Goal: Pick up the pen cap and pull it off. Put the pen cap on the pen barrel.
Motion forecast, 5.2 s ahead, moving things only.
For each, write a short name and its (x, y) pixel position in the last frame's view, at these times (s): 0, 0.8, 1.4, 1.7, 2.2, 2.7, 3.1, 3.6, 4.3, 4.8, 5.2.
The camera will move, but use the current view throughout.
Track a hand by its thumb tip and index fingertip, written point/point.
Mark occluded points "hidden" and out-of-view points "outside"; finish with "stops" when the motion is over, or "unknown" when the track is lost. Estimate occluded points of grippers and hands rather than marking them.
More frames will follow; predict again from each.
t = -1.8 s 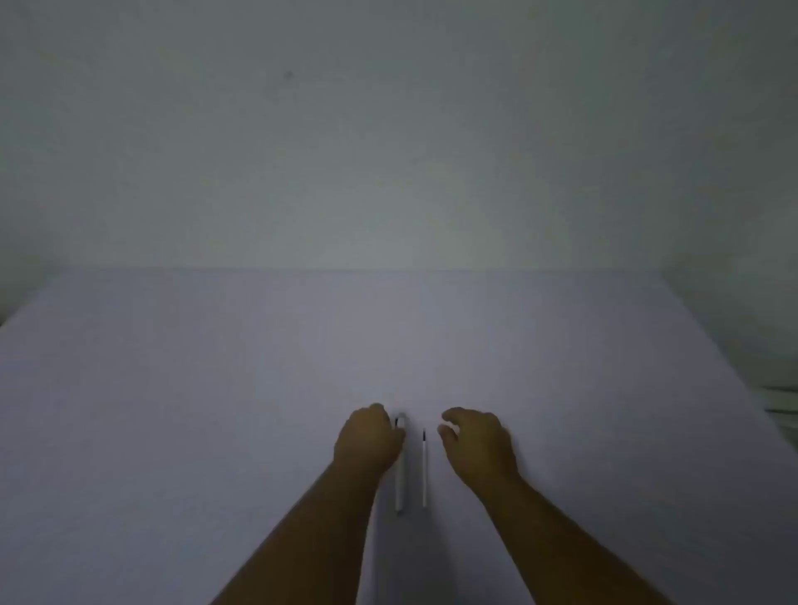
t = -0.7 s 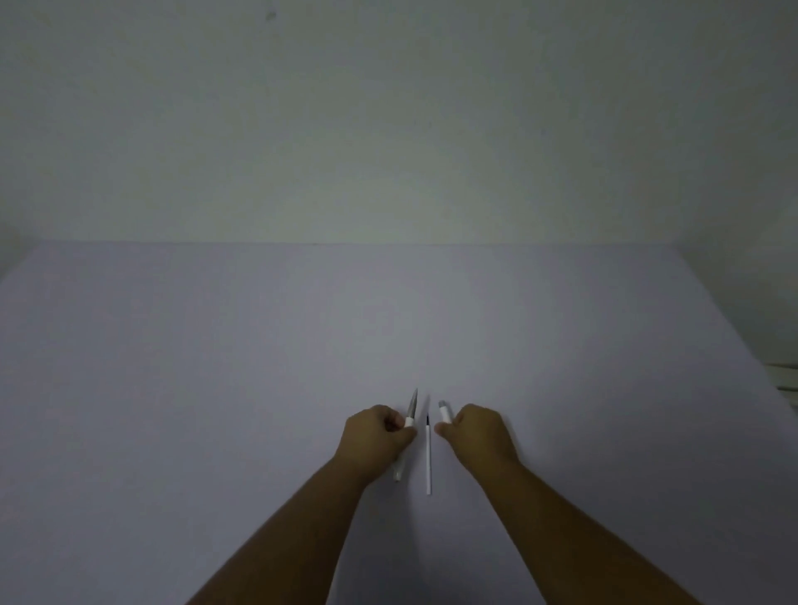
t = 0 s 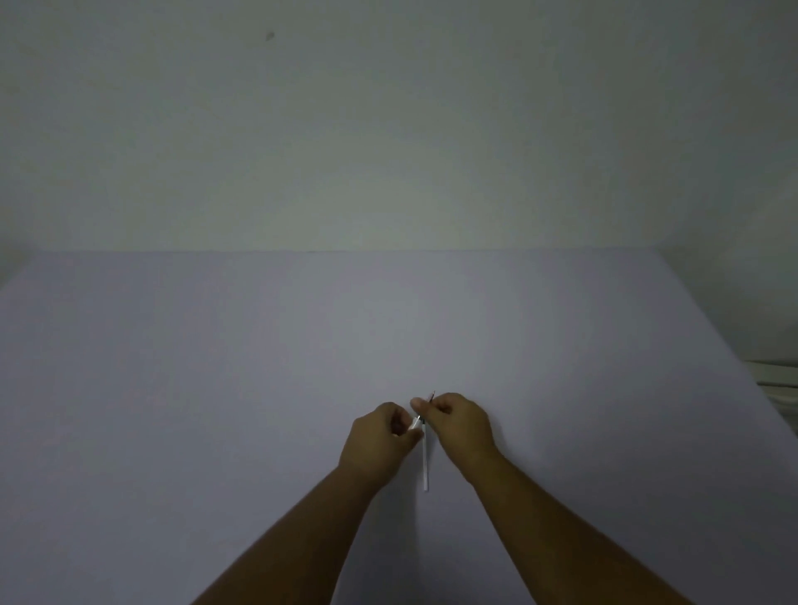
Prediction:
silver pen grip cone: (425, 408) (428, 403) (428, 402) (427, 402) (429, 401) (429, 401) (435, 393) (452, 367) (453, 426) (454, 428) (459, 431)
clear refill with dark tip: hidden hidden hidden hidden hidden hidden hidden (438, 407) (426, 422) (429, 423) (439, 425)
left hand: (419, 425)/(409, 423) (413, 423)/(411, 419) (413, 420)/(412, 416) (412, 420)/(409, 418) (411, 420)/(409, 416) (411, 420)/(409, 415) (413, 420)/(411, 417) (411, 432)/(421, 416) (411, 441)/(419, 427) (414, 441)/(422, 427) (419, 438)/(427, 424)
right hand: (414, 396)/(429, 418) (419, 397)/(420, 409) (421, 396)/(419, 395) (421, 397)/(420, 400) (426, 400)/(422, 389) (420, 394)/(421, 393) (427, 390)/(432, 377) (444, 360)/(461, 354) (459, 427)/(455, 420) (462, 425)/(461, 416) (449, 404)/(444, 409)

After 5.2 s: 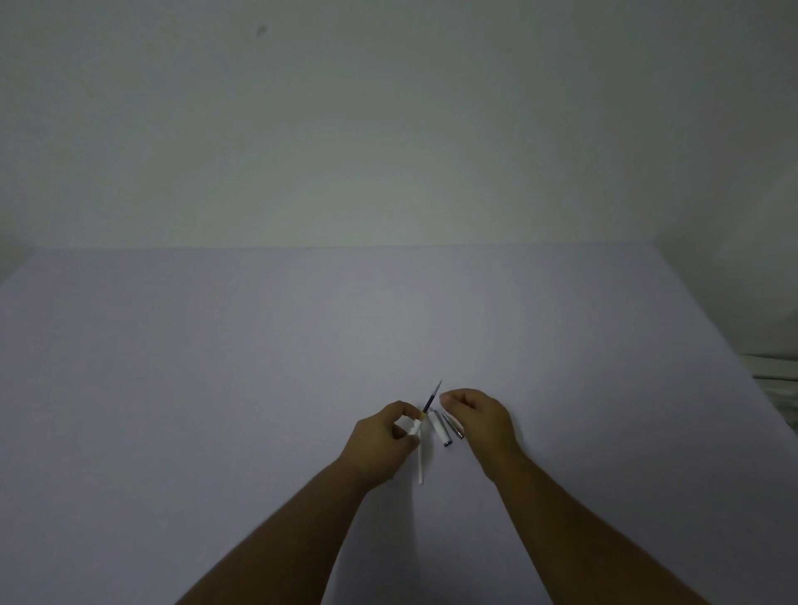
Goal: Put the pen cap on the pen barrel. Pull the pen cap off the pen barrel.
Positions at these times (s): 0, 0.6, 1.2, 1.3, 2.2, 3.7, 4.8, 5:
white pen barrel: (411, 434) (407, 434) (399, 430) (395, 429) (390, 431) (392, 435) (401, 423) (404, 425)
silver pen grip cone: (454, 425) (454, 425) hidden hidden hidden (449, 396) (421, 394) (426, 399)
clear refill with dark tip: (424, 414) (470, 429) (456, 419) (456, 419) (456, 419) (456, 419) hidden hidden
white refill with black tip: (420, 447) (420, 447) (420, 447) (420, 447) (420, 392) (402, 415) hidden hidden
left hand: (414, 432)/(422, 418) (412, 433)/(408, 420) (404, 428)/(398, 419) (400, 431)/(393, 422) (399, 431)/(395, 427) (398, 436)/(403, 422) (408, 421)/(406, 413) (412, 422)/(410, 414)
right hand: (444, 398)/(439, 403) (464, 410)/(469, 420) (447, 415)/(451, 424) (422, 425)/(430, 434) (420, 395)/(420, 400) (448, 396)/(452, 410) (407, 386)/(423, 400) (405, 385)/(421, 396)

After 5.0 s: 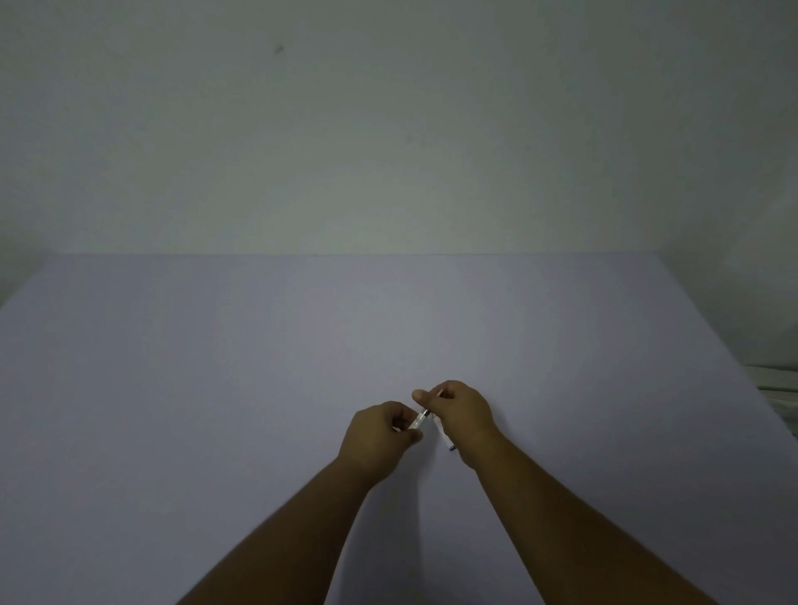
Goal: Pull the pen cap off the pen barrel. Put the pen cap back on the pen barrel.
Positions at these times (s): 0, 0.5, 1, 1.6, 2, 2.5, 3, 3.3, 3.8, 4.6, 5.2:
silver pen grip cone: (433, 403) (428, 397) (427, 401) (422, 398) (421, 401) (435, 399) (432, 396) (435, 396) (436, 403) (437, 400) (415, 395)
right hand: (412, 390)/(428, 400) (415, 390)/(415, 394) (420, 389)/(425, 405) (415, 386)/(422, 405) (414, 388)/(420, 400) (416, 384)/(437, 405) (420, 391)/(421, 398) (422, 392)/(423, 399) (420, 387)/(433, 412) (423, 397)/(424, 402) (449, 394)/(451, 401)

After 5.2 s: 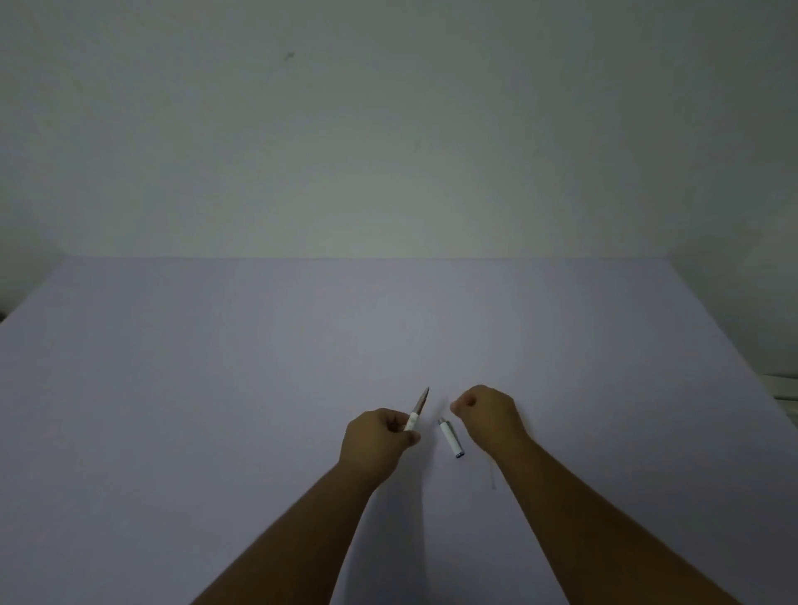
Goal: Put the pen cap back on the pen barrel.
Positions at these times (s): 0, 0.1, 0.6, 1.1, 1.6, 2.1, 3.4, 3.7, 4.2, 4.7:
white pen barrel: (408, 432) (407, 438) (412, 447) (419, 445) (421, 446) (421, 451) (416, 462) stops
white pen cap: (450, 438) (450, 438) (450, 391) (436, 399) (438, 399) (437, 404) (422, 418) stops
clear refill with dark tip: (493, 475) (493, 475) (493, 475) (493, 475) (493, 475) (493, 475) (450, 446) (445, 449) (442, 452) (440, 453)
left hand: (418, 432)/(412, 420) (420, 434)/(414, 426) (428, 443)/(422, 437) (434, 438)/(430, 434) (436, 439)/(431, 433) (436, 442)/(433, 439) (426, 448)/(416, 446) (428, 446)/(419, 447) (425, 441)/(416, 450) (422, 439)/(414, 450)
right hand: (455, 400)/(457, 407) (445, 419)/(457, 421) (446, 381)/(445, 388) (427, 388)/(429, 382) (428, 385)/(433, 395) (429, 392)/(432, 401) (453, 448)/(452, 438) (450, 446)/(446, 440) (444, 445)/(444, 441) (441, 444)/(442, 442)

